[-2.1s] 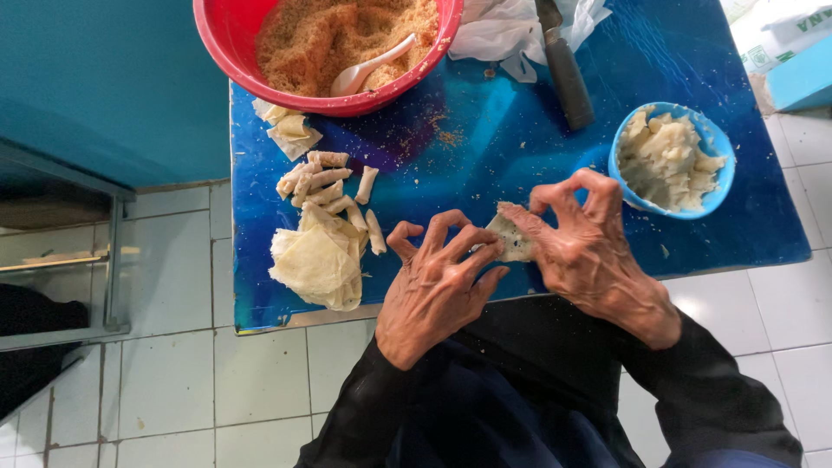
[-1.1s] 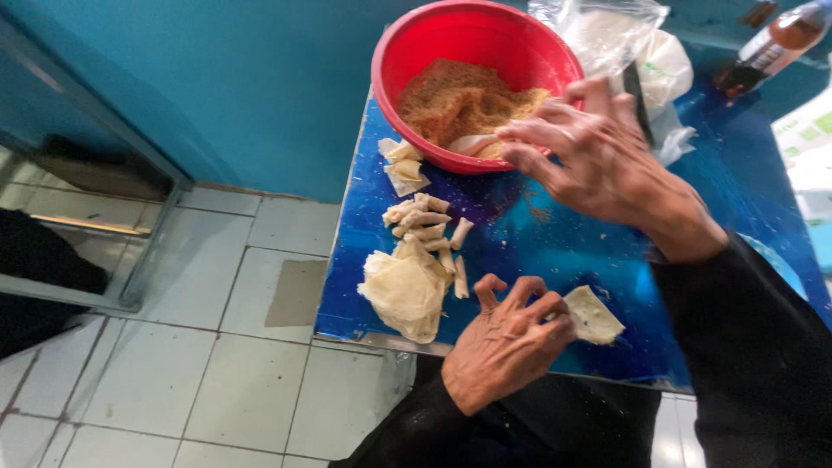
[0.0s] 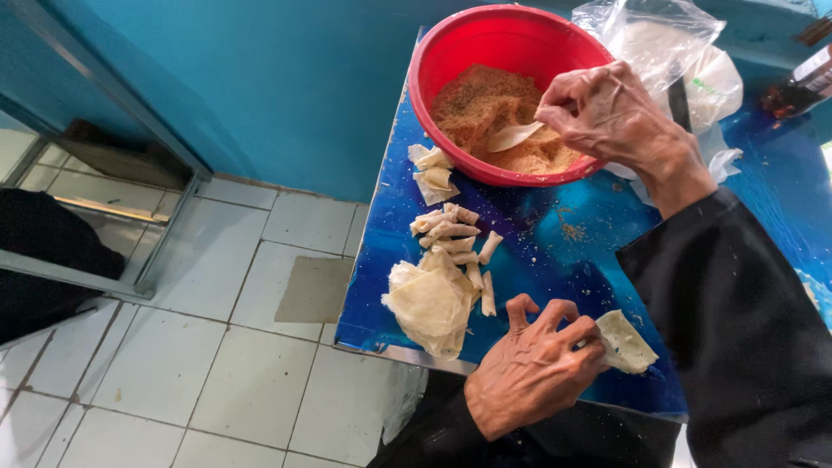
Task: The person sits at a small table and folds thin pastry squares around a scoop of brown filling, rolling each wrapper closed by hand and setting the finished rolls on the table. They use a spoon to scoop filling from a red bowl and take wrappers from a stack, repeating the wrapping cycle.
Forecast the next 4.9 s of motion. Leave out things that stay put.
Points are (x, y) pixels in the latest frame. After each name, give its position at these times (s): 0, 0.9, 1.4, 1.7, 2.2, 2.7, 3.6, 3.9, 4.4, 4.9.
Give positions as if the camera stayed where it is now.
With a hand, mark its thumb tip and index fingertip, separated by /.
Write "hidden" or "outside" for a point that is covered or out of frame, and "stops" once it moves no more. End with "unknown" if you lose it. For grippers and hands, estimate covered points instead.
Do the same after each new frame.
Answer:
white plastic spoon: (526, 131) (567, 129) (532, 144) (564, 138) (674, 282) (658, 334) (653, 348) (665, 347) (704, 293) (690, 306)
thin pastry wrapper: (624, 343) (623, 343) (626, 343) (626, 344) (620, 344) (615, 341) (605, 338) stops
left hand: (594, 372)/(598, 356) (588, 366)/(600, 353) (592, 363)/(606, 343) (590, 361)/(608, 336) (572, 356)/(592, 342) (582, 356)/(599, 323) (576, 351)/(572, 323) (572, 350)/(569, 331) (572, 343)/(581, 334) (584, 348)/(594, 332)
right hand: (546, 112)/(548, 112) (606, 104)/(594, 104) (568, 116)/(555, 120) (602, 115)/(593, 113) (716, 273)/(702, 269) (689, 339)/(682, 327) (689, 396)/(670, 369) (710, 395)/(697, 371) (715, 322)/(726, 304) (633, 359)/(648, 355)

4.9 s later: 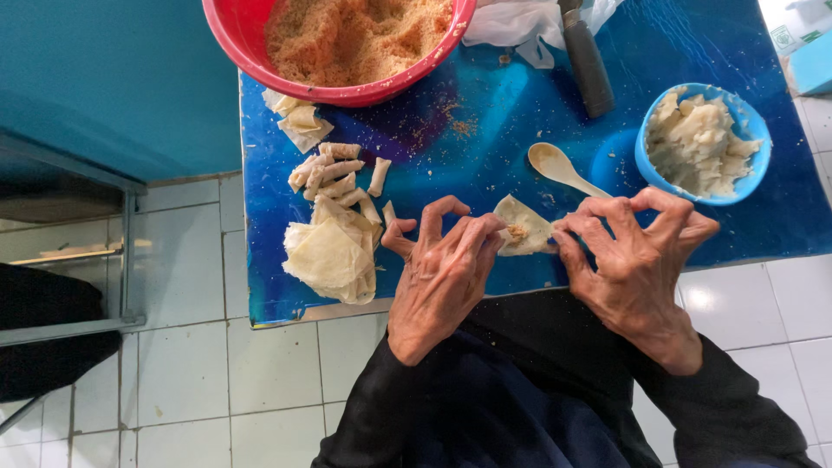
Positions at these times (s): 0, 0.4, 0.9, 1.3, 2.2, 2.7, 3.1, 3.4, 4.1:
thin pastry wrapper: (523, 229) (515, 227) (509, 222) (507, 212) (512, 220) (512, 217) (510, 213) (510, 211) (496, 195)
left hand: (499, 244)/(501, 226) (502, 249)/(501, 229) (499, 252)/(501, 236) (501, 246)/(499, 233) (497, 240)/(503, 224) (503, 233)/(504, 218) (498, 232)/(502, 213) (494, 231)/(505, 211) (468, 214)/(488, 170)
right hand: (556, 237)/(567, 228) (538, 244)/(533, 231) (519, 256)/(515, 233) (521, 231)/(517, 224) (524, 232)/(518, 223) (529, 227)/(525, 217) (526, 220)/(524, 207) (529, 214)/(520, 205) (510, 193)/(504, 175)

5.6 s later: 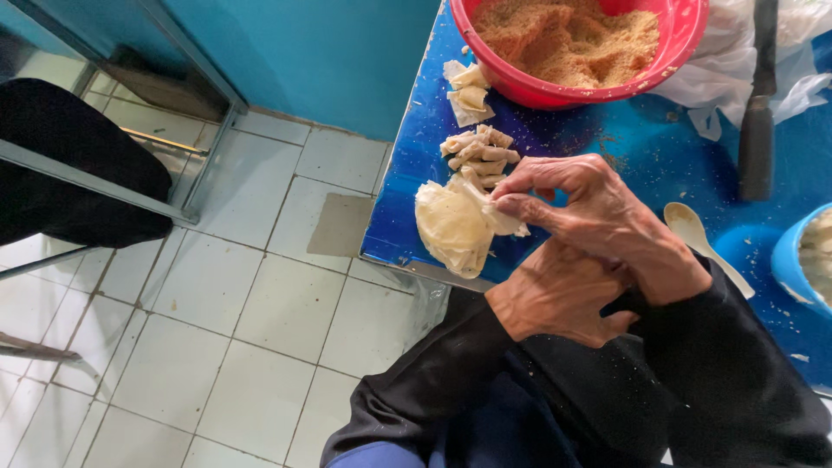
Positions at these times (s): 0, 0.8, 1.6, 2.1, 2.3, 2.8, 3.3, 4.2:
thin pastry wrapper: (497, 212) (488, 248) (615, 235) (611, 271) (616, 271) (614, 275) stops
left hand: (629, 320)/(620, 285) (476, 263)/(476, 250) (445, 241)/(454, 223) (456, 226)/(457, 203) (482, 256)/(484, 225) (573, 319)/(589, 264) (583, 323)/(597, 273) (585, 335)/(595, 279)
right hand: (499, 209)/(496, 196) (489, 245)/(485, 238) (648, 266)/(637, 252) (623, 312)/(632, 290) (640, 318)/(658, 290) (822, 321)/outside (775, 328)/outside (650, 292)/(637, 264)

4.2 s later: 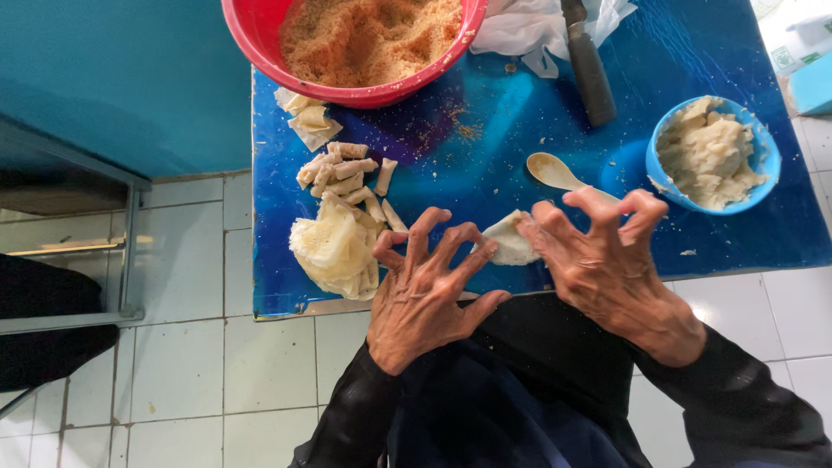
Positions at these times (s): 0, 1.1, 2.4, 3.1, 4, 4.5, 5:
white plastic spoon: (567, 179) (567, 179) (567, 179) (549, 82) (411, 26) (523, 117) (553, 222)
left hand: (502, 305)/(491, 250) (503, 301)/(492, 245) (507, 301)/(482, 243) (504, 285)/(481, 243) (491, 266)/(484, 243) (486, 260)/(470, 239) (482, 258)/(469, 229)
right hand: (548, 240)/(526, 220) (561, 214)/(539, 203) (564, 253)/(567, 247) (606, 99)/(613, 90) outside (565, 85)/(558, 87) (592, 216)/(587, 208)

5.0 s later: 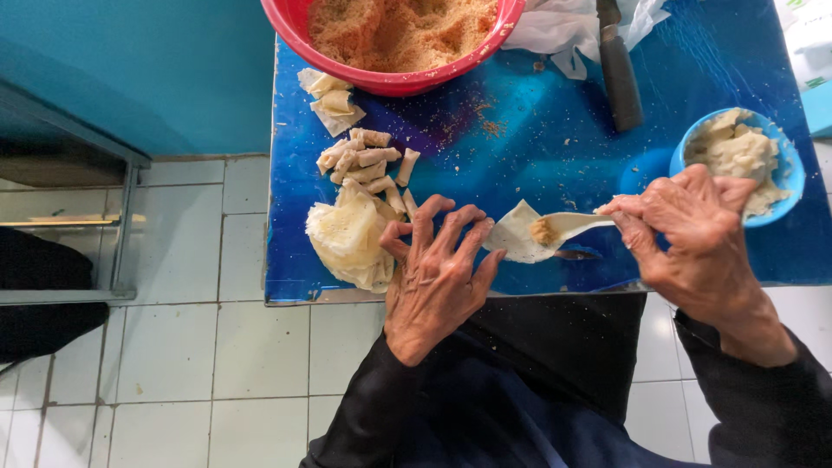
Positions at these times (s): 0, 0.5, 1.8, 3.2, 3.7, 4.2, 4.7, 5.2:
white plastic spoon: (572, 225) (564, 222) (550, 233) (419, 58) stops
left hand: (500, 256)/(489, 226) (502, 257)/(492, 229) (501, 258)/(492, 226) (489, 252)/(485, 232) (484, 244)/(493, 232) (484, 246)/(485, 233) (500, 251)/(506, 237) (500, 272)/(505, 245)
right hand: (613, 220)/(609, 212) (609, 227)/(601, 214) (589, 233)/(589, 231) (564, 244)/(564, 233) (554, 247)/(550, 233) (541, 253)/(545, 233) (543, 256)/(537, 243) (545, 260)/(537, 243)

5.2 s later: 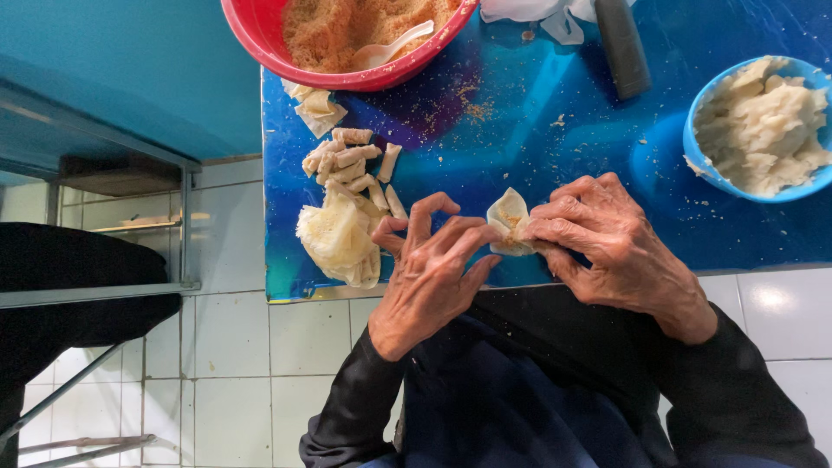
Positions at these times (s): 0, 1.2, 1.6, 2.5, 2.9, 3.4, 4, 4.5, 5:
thin pastry wrapper: (510, 224) (514, 219) (516, 221) (511, 213) (511, 212) (514, 208) (513, 206) (511, 208) (504, 208)
left hand: (493, 263)/(494, 236) (497, 233)/(503, 226) (497, 232)/(512, 216) (504, 238)/(503, 224) (503, 242)/(505, 222) (498, 237)/(504, 217) (500, 226)/(503, 213) (502, 230)/(503, 213) (477, 226)/(482, 180)
right hand: (540, 248)/(527, 232) (529, 236)/(525, 220) (525, 237)/(521, 210) (520, 247)/(517, 225) (519, 235)/(519, 218) (519, 229)/(520, 216) (516, 228)/(518, 205) (525, 221)/(521, 208) (511, 230)/(513, 199)

